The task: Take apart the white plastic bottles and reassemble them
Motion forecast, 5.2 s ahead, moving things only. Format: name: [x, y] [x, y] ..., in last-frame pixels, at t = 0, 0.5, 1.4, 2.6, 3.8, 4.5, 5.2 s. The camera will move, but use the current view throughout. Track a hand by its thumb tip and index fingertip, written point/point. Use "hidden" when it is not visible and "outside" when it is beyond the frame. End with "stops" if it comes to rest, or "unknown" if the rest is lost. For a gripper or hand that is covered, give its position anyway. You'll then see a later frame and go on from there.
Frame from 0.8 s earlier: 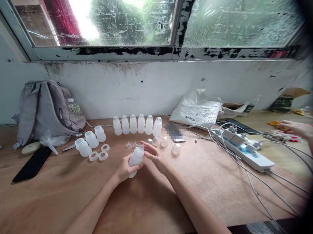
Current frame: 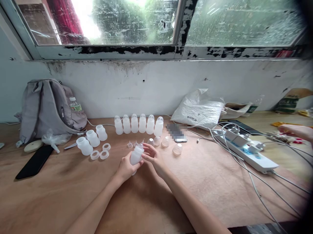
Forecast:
white plastic bottle body: [135, 157] [138, 174] [139, 165] [139, 159] [141, 166] [143, 157] [139, 157]
white collar with clear teat: [139, 149] [144, 156] [140, 150] [146, 155] [150, 162] [150, 150] [140, 149]
clear dome cap: [177, 150] [177, 150] [177, 150] [153, 150] [153, 161] [153, 149] [140, 145]
left hand: [143, 161]/[141, 157] [142, 167]/[149, 170] [146, 162]/[143, 162] [142, 164]/[139, 153] [145, 173]/[143, 159] [141, 160]/[140, 149] [144, 165]/[137, 149]
right hand: [143, 154]/[141, 144] [147, 154]/[139, 150] [161, 144]/[159, 138] [158, 142]/[157, 145] [152, 151]/[151, 159] [156, 143]/[146, 147] [155, 143]/[148, 144]

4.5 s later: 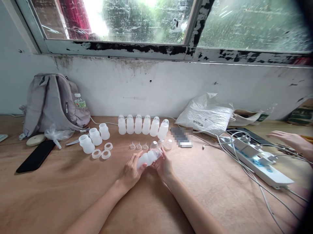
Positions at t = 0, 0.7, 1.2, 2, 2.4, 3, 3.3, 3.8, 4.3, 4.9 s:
white plastic bottle body: [146, 160] [142, 160] [135, 155] [113, 128] stops
white collar with clear teat: [155, 154] [143, 151] [134, 145] [112, 120] stops
clear dome cap: [158, 153] [144, 148] [134, 140] [111, 117] stops
white screw ring: [106, 154] [106, 154] [106, 154] [106, 154] [106, 154] [106, 154] [106, 154] [115, 155] [124, 156] [136, 152]
white screw ring: [96, 154] [96, 154] [96, 154] [96, 154] [96, 154] [96, 154] [96, 154] [105, 154] [113, 155] [117, 153]
white screw ring: [109, 146] [109, 146] [109, 146] [109, 146] [109, 146] [109, 146] [109, 146] [112, 146] [115, 147] [115, 146]
clear silicone teat: [146, 146] [146, 146] [146, 146] [146, 146] [146, 146] [146, 146] [146, 146] [146, 146] [145, 151] [144, 157]
left hand: [144, 164]/[144, 152] [147, 169]/[141, 152] [135, 140]/[134, 136] [115, 119]/[112, 117] [113, 120]/[112, 117] [113, 120]/[112, 116] [114, 120]/[113, 117] [114, 155]/[115, 143] [127, 160]/[127, 150] [141, 154]/[137, 144]
right hand: [162, 146]/[151, 150] [161, 147]/[152, 147] [161, 147]/[155, 149] [156, 149]/[150, 152] [155, 149]/[149, 153] [154, 149]/[149, 154] [155, 150]/[149, 154] [149, 155]/[146, 155] [145, 153]/[142, 146] [149, 157]/[143, 157]

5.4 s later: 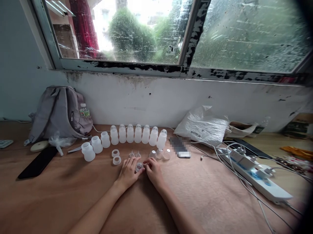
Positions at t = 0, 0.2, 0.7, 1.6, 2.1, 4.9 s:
white plastic bottle body: [106, 140] [106, 140] [106, 140] [106, 140] [106, 140] [134, 163]
white screw ring: [139, 167] [139, 166] [142, 165] [142, 165] [139, 164] [144, 159]
clear silicone teat: [140, 167] [140, 166] [142, 166] [142, 166] [140, 164] [148, 158]
left hand: [142, 168]/[142, 160] [137, 161]/[138, 164] [142, 168]/[144, 163] [142, 169]/[145, 164] [137, 161]/[140, 162] [131, 166]/[133, 156]
right hand: [148, 164]/[143, 165] [147, 168]/[141, 163] [144, 166]/[146, 165] [145, 166]/[146, 164] [143, 162]/[141, 162] [152, 159]/[149, 157]

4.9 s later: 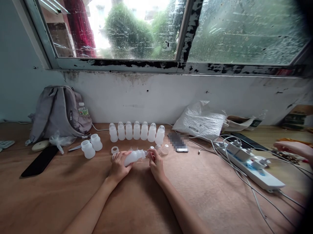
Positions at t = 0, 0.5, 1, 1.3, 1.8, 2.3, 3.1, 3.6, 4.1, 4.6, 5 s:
white plastic bottle body: [132, 158] [132, 158] [132, 159] [132, 159] [132, 160] [134, 165] [140, 168] [133, 159] [135, 161] [135, 163] [135, 164]
clear dome cap: [152, 150] [152, 150] [152, 150] [152, 150] [152, 150] [152, 150] [152, 150] [150, 150] [157, 149] [149, 155] [148, 157]
left hand: [130, 161]/[131, 152] [131, 162]/[132, 153] [130, 162]/[132, 153] [130, 162]/[133, 153] [131, 164]/[134, 154] [136, 163]/[138, 158] [145, 171]/[145, 167] [137, 163]/[134, 154] [136, 166]/[136, 155] [137, 167]/[137, 155] [137, 169]/[138, 157]

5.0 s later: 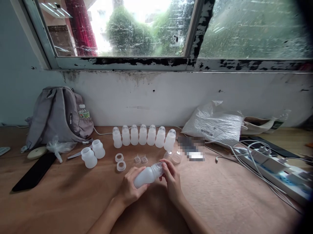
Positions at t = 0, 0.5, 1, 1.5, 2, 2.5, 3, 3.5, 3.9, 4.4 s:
white plastic bottle body: [144, 177] [144, 177] [151, 179] [150, 180] [107, 144] stops
white screw ring: [156, 170] [155, 169] [152, 169] [151, 168] [106, 134] stops
white screw ring: [121, 166] [121, 166] [121, 166] [121, 166] [121, 166] [121, 166] [121, 166] [122, 165] [128, 163] [142, 175]
clear silicone teat: [160, 168] [158, 167] [153, 165] [151, 163] [106, 130] stops
clear silicone teat: [144, 159] [144, 159] [144, 159] [144, 159] [144, 159] [144, 159] [144, 159] [145, 160] [141, 173] [142, 175]
clear dome cap: [159, 169] [158, 167] [153, 165] [151, 163] [106, 130] stops
left hand: [147, 184]/[147, 168] [148, 183]/[146, 168] [153, 185]/[151, 167] [151, 167]/[150, 155] [108, 131]/[106, 129] [108, 133]/[106, 130] [107, 133]/[106, 129] [127, 166]/[125, 164] [130, 168]/[130, 167] [143, 181]/[144, 170]
right hand: [163, 164]/[160, 162] [161, 164]/[158, 162] [164, 163]/[159, 154] [164, 160]/[161, 157] [161, 161]/[158, 159] [159, 162]/[157, 159] [157, 163]/[155, 161] [147, 162]/[146, 158] [145, 176]/[141, 170] [152, 176]/[145, 168]

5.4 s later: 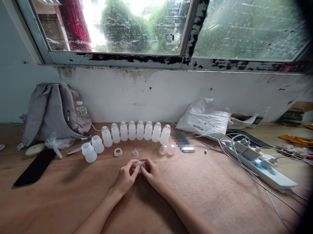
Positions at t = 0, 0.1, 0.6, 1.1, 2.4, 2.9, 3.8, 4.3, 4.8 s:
white plastic bottle body: [98, 144] [98, 144] [98, 144] [98, 144] [97, 142] [122, 150] [134, 159] stops
white screw ring: [140, 164] [141, 165] [142, 168] [144, 168] [137, 163] [138, 163] [147, 154] [145, 158] [145, 158]
clear silicone teat: [140, 166] [141, 166] [142, 169] [144, 169] [140, 163] [142, 164] [151, 156] [150, 158] [149, 158]
left hand: [139, 167]/[140, 163] [140, 168]/[141, 163] [140, 170]/[143, 167] [141, 172]/[144, 168] [103, 142]/[97, 135] [119, 149]/[118, 147] [138, 164]/[134, 153] [135, 165]/[137, 154] [134, 164]/[137, 154]
right hand: [141, 167]/[140, 163] [142, 167]/[141, 164] [143, 169]/[144, 168] [145, 170]/[145, 166] [143, 162]/[143, 165] [144, 162]/[145, 164] [154, 155]/[153, 156] [153, 157]/[152, 158] [152, 157]/[152, 158]

